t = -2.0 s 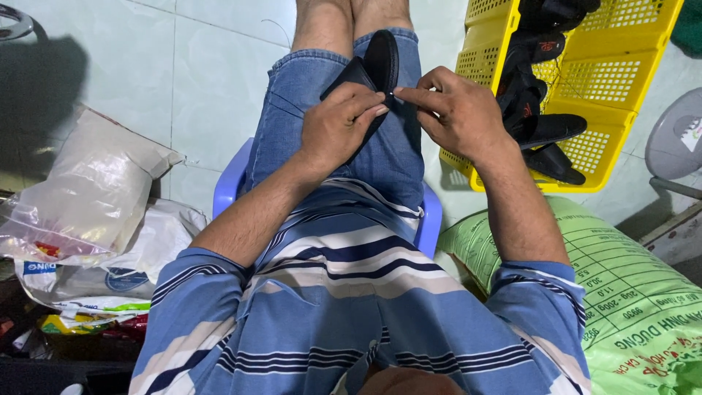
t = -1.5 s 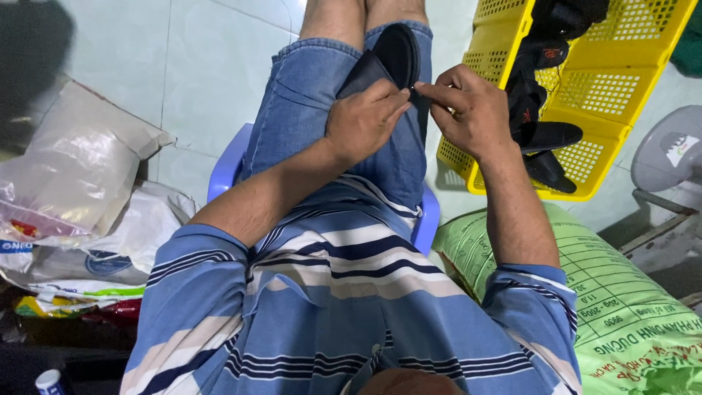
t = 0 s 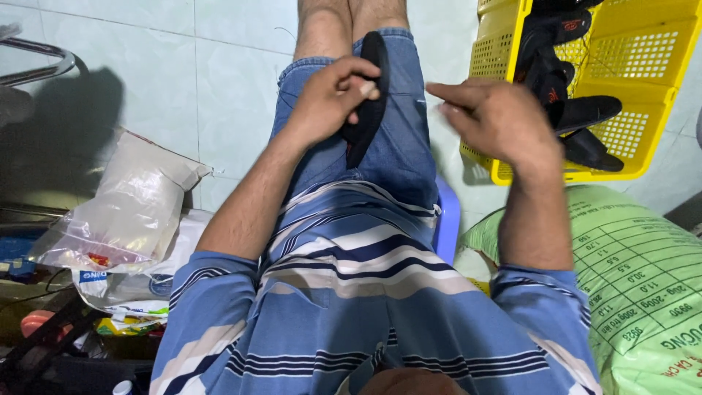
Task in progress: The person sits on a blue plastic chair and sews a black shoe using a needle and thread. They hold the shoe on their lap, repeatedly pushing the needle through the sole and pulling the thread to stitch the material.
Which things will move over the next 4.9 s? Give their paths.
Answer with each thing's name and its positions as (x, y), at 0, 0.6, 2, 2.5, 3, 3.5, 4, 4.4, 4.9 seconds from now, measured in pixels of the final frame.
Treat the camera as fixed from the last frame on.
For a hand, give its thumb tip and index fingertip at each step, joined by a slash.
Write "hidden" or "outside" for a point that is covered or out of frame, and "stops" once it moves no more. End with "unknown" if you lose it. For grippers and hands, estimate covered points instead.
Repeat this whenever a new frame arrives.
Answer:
stitching awl needle: (439, 93) (421, 105) (409, 93) (421, 99) (415, 96) (404, 127) (478, 63) (398, 113) (390, 107)
dark sewing thread: hidden (385, 94) hidden (383, 99) (367, 94) (351, 90) (236, 70) (349, 109) (289, 75)
left hand: (369, 87)/(379, 74) (351, 120)/(355, 91) (337, 131)/(347, 131) (358, 110)/(352, 74) (373, 119)/(365, 66) (368, 142)/(360, 98) (201, 87)/(197, 74) (325, 113)/(324, 90) (372, 117)/(367, 110)
right hand: (442, 110)/(431, 83) (411, 93)/(404, 100) (406, 103)/(411, 68) (394, 98)/(391, 92) (389, 95)/(390, 95) (382, 127)/(386, 128) (473, 77)/(465, 47) (403, 128)/(386, 110) (400, 122)/(381, 106)

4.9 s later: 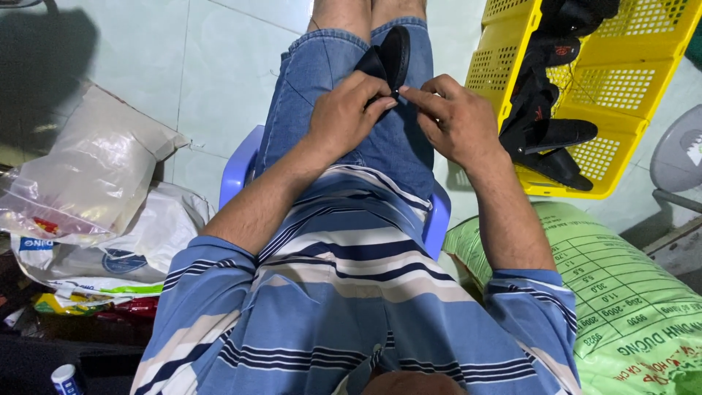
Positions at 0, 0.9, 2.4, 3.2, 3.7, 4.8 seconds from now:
black slide sandal: (386, 72) (390, 81) (382, 86) (377, 89) (379, 85) (385, 76)
stitching awl needle: (412, 94) (416, 98) (431, 109) (429, 109) (428, 109) (468, 84)
dark sewing thread: (313, 44) (387, 83) (390, 103) (423, 92) (383, 100) (305, 33)
left hand: (393, 102)/(388, 94) (370, 107)/(372, 107) (366, 116)/(375, 89) (364, 84)/(365, 81) (361, 112)/(369, 112) (254, 23)/(270, 25)
right hand: (420, 111)/(404, 91) (417, 107)/(411, 92) (409, 109)/(404, 107) (568, 88)/(559, 84) (412, 109)/(422, 84) (467, 95)/(456, 77)

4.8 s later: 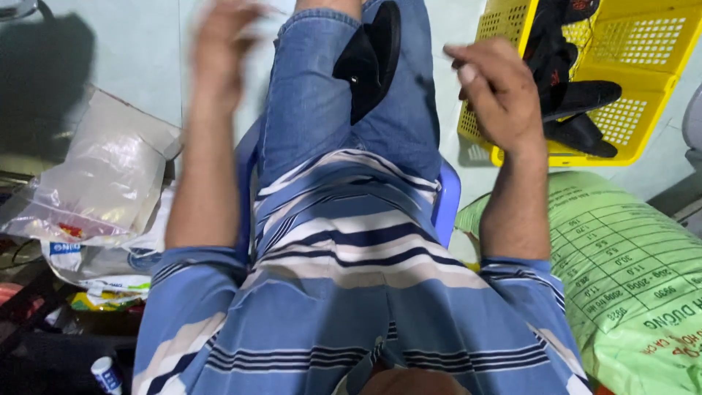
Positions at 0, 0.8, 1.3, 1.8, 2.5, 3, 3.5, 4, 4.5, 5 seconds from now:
black slide sandal: (371, 61) (376, 53) (385, 49) (385, 58) (385, 66) (375, 62) (376, 65) (370, 71) (372, 67) (380, 65)
stitching awl needle: (458, 61) (408, 75) (419, 67) (417, 75) (446, 82) (445, 77) (430, 90) stops
dark sewing thread: (287, 22) (306, 50) (306, 50) (396, 70) (416, 75) (401, 76) (387, 80) (416, 71) (392, 80) (397, 80)
left hand: (232, 17)/(251, 18) (385, 84)/(386, 75) (401, 76)/(403, 67) (374, 91)/(377, 90) (388, 74)/(401, 61) (375, 86)/(379, 51) (365, 97)/(372, 61) (360, 60)/(360, 69) (359, 93)/(365, 98) (386, 93)/(384, 65)
right hand: (459, 74)/(446, 55) (416, 91)/(399, 69) (424, 72)/(412, 62) (416, 83)/(406, 71) (444, 102)/(426, 73) (415, 80)/(424, 54) (420, 81)/(418, 92) (525, 52)/(519, 49) (421, 85)/(426, 52) (410, 82)/(401, 76)

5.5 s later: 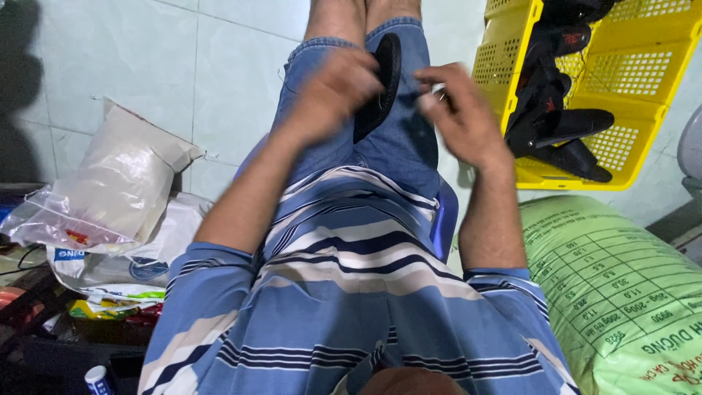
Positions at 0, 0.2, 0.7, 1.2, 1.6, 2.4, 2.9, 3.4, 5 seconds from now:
black slide sandal: (380, 88) (373, 89) (379, 75) (383, 71) (384, 81) (389, 74) (383, 84) stops
stitching awl needle: (439, 94) (443, 90) (406, 91) (417, 89) (411, 91) (411, 93) (442, 100) (428, 111) (442, 99)
dark sewing thread: (286, 57) (251, 45) (299, 45) (299, 45) (376, 80) (398, 89) (402, 91) (392, 96) (383, 94)
left hand: (359, 83)/(359, 71) (184, 36)/(166, 26) (388, 100)/(383, 88) (400, 95)/(402, 87) (371, 101)/(368, 100) (392, 96)/(393, 79) (382, 75)/(397, 62) (378, 120)/(386, 72) (349, 105)/(353, 76)
right hand: (422, 102)/(414, 84) (436, 102)/(427, 78) (420, 102)/(399, 83) (423, 90)/(409, 78) (415, 99)/(407, 85) (409, 101)/(407, 85) (411, 102)/(412, 89) (421, 88)/(415, 98) (419, 102)/(425, 69)

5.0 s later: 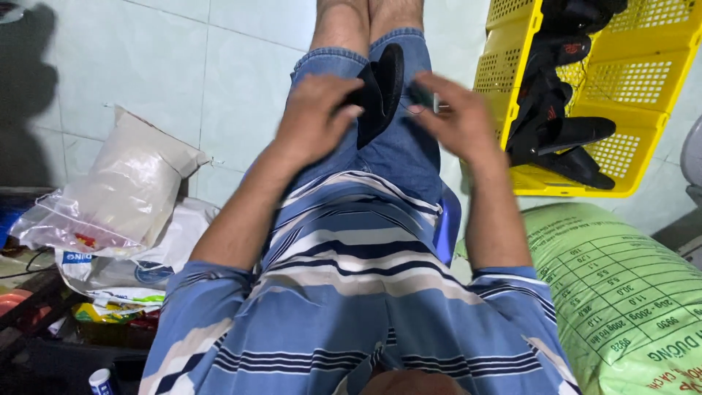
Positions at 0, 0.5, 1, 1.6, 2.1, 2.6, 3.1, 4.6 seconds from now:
black slide sandal: (378, 95) (378, 95) (384, 94) (376, 94) (383, 82) (388, 76) (390, 85) (383, 88)
stitching awl needle: (441, 106) (434, 97) (436, 102) (424, 96) (409, 92) (423, 90) (416, 92) (434, 102)
dark sewing thread: (384, 101) (397, 99) (398, 98) (314, 74) (314, 74) (314, 74) (394, 91) (406, 89)
left hand: (350, 111)/(355, 84) (354, 114)/(370, 112) (385, 96)/(393, 83) (220, 54)/(195, 32) (393, 103)/(388, 94) (406, 98)/(408, 90) (387, 105)/(388, 101) (383, 117)/(391, 60)
right hand: (418, 110)/(424, 78) (411, 101)/(410, 98) (410, 103)/(411, 100) (431, 109)/(416, 87) (423, 103)/(403, 86) (428, 96)/(414, 81) (420, 99)/(411, 88) (428, 86)/(426, 95)

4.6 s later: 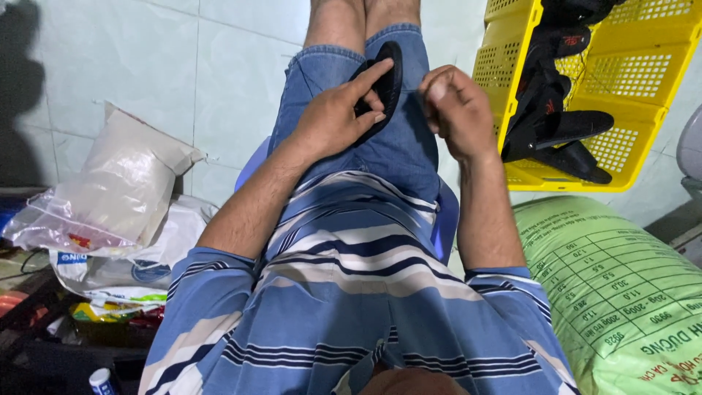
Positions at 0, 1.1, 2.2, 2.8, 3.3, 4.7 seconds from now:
black slide sandal: (380, 90) (380, 91) (374, 96) (382, 89) (386, 71) (389, 91)
stitching awl needle: (432, 104) (439, 97) (453, 64) (412, 88) (421, 82) (453, 84)
dark sewing thread: (404, 92) (389, 102) (315, 90) (310, 68) (310, 68) (428, 77)
left hand: (380, 119)/(388, 61) (363, 118)/(371, 124) (288, 60)/(296, 57) (392, 100)/(386, 83) (406, 92)/(405, 85) (399, 83)/(421, 69)
right hand: (426, 89)/(424, 97) (414, 97)/(419, 70) (454, 78)/(438, 55) (424, 97)/(404, 82) (430, 92)/(414, 76) (461, 108)/(435, 82)

